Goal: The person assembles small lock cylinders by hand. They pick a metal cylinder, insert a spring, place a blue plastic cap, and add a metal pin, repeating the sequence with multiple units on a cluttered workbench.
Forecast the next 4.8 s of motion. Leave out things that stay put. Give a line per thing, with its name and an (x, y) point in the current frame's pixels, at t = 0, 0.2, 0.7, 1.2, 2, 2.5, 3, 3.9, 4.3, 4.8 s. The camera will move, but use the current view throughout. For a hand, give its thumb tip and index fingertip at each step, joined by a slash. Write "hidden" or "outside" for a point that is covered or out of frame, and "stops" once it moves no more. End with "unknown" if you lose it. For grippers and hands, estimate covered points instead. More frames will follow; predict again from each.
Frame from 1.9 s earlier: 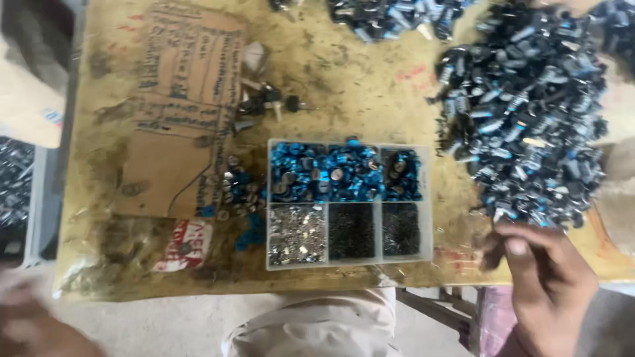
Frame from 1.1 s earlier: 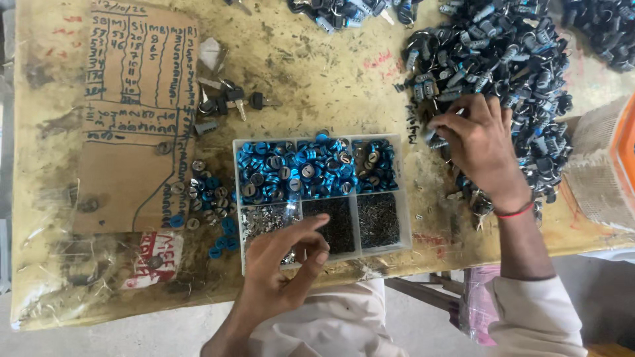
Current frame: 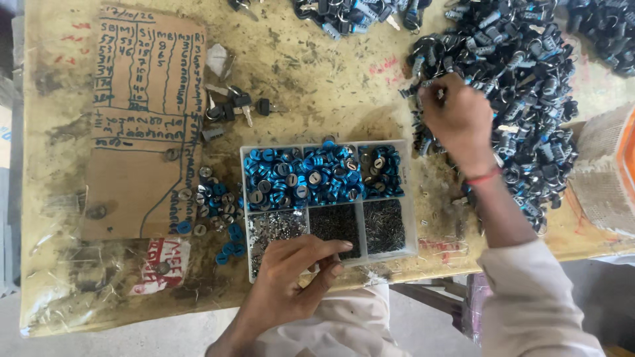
metal lock cylinder: hidden hidden (419, 143) (419, 143) (417, 141) (361, 253) (346, 264) (343, 286) (347, 276) (338, 271)
black-headed keys on a ring: hidden hidden hidden hidden hidden (387, 255) (373, 262) (364, 284) (445, 274) (373, 272)
blue slotted cap: hidden hidden hidden hidden hidden (372, 253) (361, 263) (346, 289) (348, 276) (348, 271)
lock cylinder with black keys: (437, 94) (422, 98) (523, 157) hidden hidden hidden hidden hidden hidden hidden
left hand: (341, 266)/(345, 245) (339, 264)/(343, 244) (311, 266)/(317, 249) (308, 261)/(316, 246) (324, 264)/(334, 247) (359, 267)/(358, 230) (349, 273)/(335, 230) (334, 295)/(344, 279) (337, 278)/(346, 267) (341, 280)/(346, 260)
right hand: (423, 92)/(433, 91) (413, 93)/(428, 93) (558, 151)/(541, 137) unknown

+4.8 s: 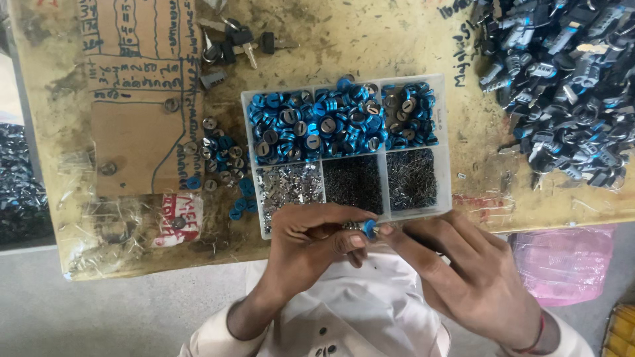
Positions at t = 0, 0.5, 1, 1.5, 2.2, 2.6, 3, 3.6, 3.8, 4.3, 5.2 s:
metal lock cylinder: (357, 228) (312, 232) (256, 219) (222, 198) (238, 207) (261, 212) (256, 219) (243, 212) (247, 212) (247, 220) (257, 235)
black-headed keys on a ring: (397, 230) hidden hidden hidden (287, 149) (307, 201) (310, 206) (314, 213) (303, 214) (289, 215) (296, 224)
blue slotted cap: (370, 228) (325, 226) (261, 213) (230, 191) hidden hidden hidden hidden hidden hidden hidden
left hand: (361, 237)/(368, 216) (324, 238)/(323, 217) (264, 221)/(263, 205) (229, 204)/(225, 189) (242, 213)/(258, 190) (273, 215)/(282, 197) (268, 220)/(274, 201) (253, 216)/(261, 198) (257, 216)/(266, 200) (260, 223)/(269, 207) (266, 232)/(277, 222)
right hand: (418, 259)/(394, 227) (377, 249)/(340, 215) (298, 235)/(263, 197) (264, 221)/(232, 175) (265, 143)/(266, 131) (313, 206)/(295, 193) (311, 222)/(277, 206) (285, 202)/(266, 190) (274, 209)/(262, 194) (267, 213)/(260, 199) (276, 219)/(274, 203)

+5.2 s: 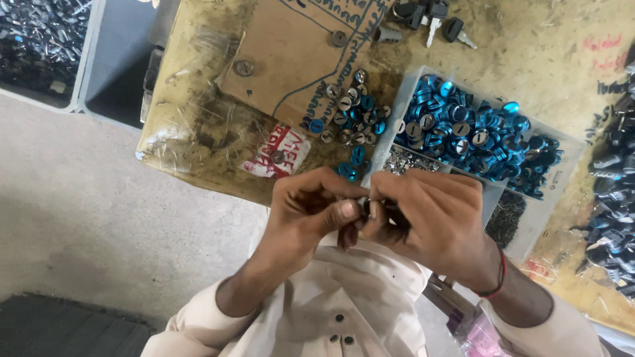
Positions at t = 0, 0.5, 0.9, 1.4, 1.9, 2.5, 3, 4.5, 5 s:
metal lock cylinder: (361, 206) (335, 197) (344, 205) (337, 212) (378, 220) (397, 245) (439, 215) (444, 198) (444, 198)
black-headed keys on a ring: (393, 212) (455, 176) (472, 190) (431, 176) (480, 232) (453, 281) (561, 240) (576, 242) (576, 242)
left hand: (353, 206)/(361, 200) (320, 198)/(332, 191) (329, 204)/(339, 199) (324, 211)/(330, 207) (363, 219)/(375, 212) (395, 250)/(401, 238) (431, 229)/(439, 206) (343, 209)/(365, 187) (373, 207)/(374, 200)
right hand: (370, 198)/(381, 183) (456, 170)/(448, 174) (468, 188)/(452, 191) (402, 165)/(403, 158) (483, 216)/(465, 190) (402, 267)/(420, 240) (546, 233)/(560, 222) (441, 234)/(446, 219) (454, 227)/(457, 221)

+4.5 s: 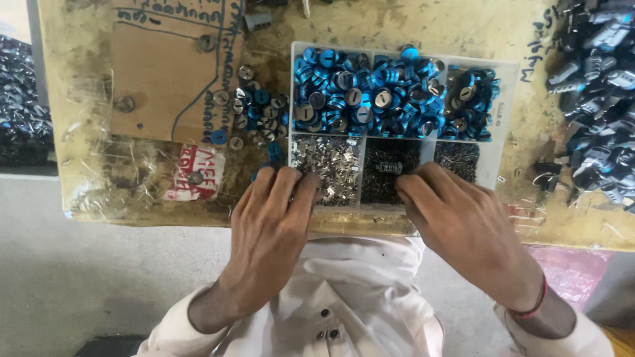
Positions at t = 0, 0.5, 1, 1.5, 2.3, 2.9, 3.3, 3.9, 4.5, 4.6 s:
tiny silver shutter plate: hidden (327, 191) (372, 206) (396, 211) (394, 210) (386, 204) (385, 211) (395, 216) hidden hidden
left hand: (299, 205)/(312, 177) (322, 196)/(317, 190) (362, 212)/(367, 198) (384, 215)/(394, 196) (385, 216)/(388, 203) (379, 209)/(384, 196) (375, 216)/(379, 206) (385, 219)/(392, 210) (375, 250)/(382, 239) (375, 252)/(383, 242)
right hand: (407, 202)/(406, 185) (420, 191)/(421, 184) (419, 195)/(414, 190) (407, 211)/(401, 202) (401, 208)/(420, 188) (460, 191)/(468, 179) (481, 180)/(485, 176) (400, 224)/(415, 216) (395, 241)/(392, 234) (390, 247)/(393, 235)

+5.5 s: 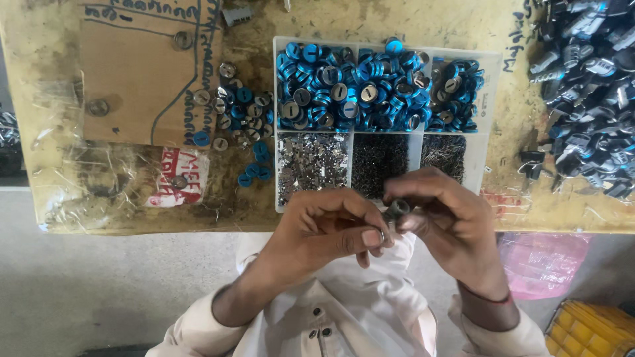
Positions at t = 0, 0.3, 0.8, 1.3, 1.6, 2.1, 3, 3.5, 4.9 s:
metal lock cylinder: (397, 210) (395, 197) (390, 212) (371, 209) (374, 208) (372, 209) (384, 221) (391, 229) (390, 202)
blue slotted cap: hidden hidden hidden hidden hidden hidden hidden (408, 218) (386, 208)
tiny silver shutter plate: (383, 236) (377, 223) hidden hidden hidden hidden hidden hidden hidden
left hand: (372, 234)/(380, 226) (367, 222)/(375, 219) (372, 218)/(372, 218) (370, 222)/(366, 215) (379, 223)/(374, 195) (371, 228)/(375, 213) (383, 245)/(382, 238) (383, 243)/(378, 234) (368, 208)/(384, 190)
right hand: (402, 213)/(394, 189) (410, 201)/(395, 187) (412, 210)/(394, 192) (400, 218)/(384, 203) (377, 220)/(380, 193) (469, 84)/(472, 79) (407, 230)/(389, 223) (416, 231)/(408, 208) (523, 163)/(543, 158)

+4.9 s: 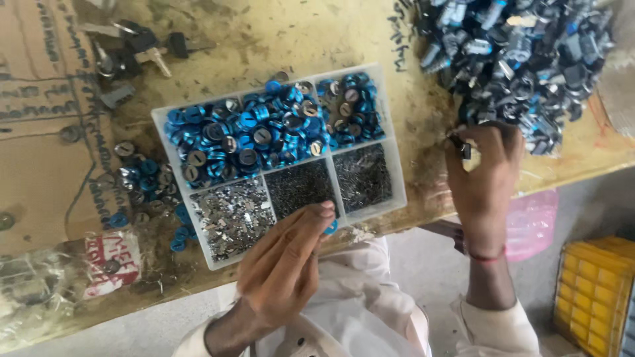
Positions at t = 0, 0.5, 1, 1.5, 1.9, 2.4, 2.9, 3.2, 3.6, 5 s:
lock cylinder with black keys: hidden hidden hidden hidden (432, 58) (432, 58) (432, 58) (432, 58) (437, 58) (333, 249)
left hand: (316, 230)/(320, 212) (323, 236)/(331, 214) (326, 248)/(329, 224) (314, 260)/(289, 216) (300, 239)/(292, 208) (302, 238)/(302, 222) (305, 244)/(306, 232) (301, 241)/(302, 230) (307, 241)/(308, 231) (346, 259)/(346, 222)
right hand: (455, 143)/(469, 134) (389, 228)/(388, 227) (371, 232)/(343, 190) (394, 149)/(386, 115) (451, 107)/(445, 94) (488, 65)/(500, 53) (597, 116)/(599, 114) (461, 83)/(461, 69) (448, 69)/(452, 54) (385, 246)/(354, 226)

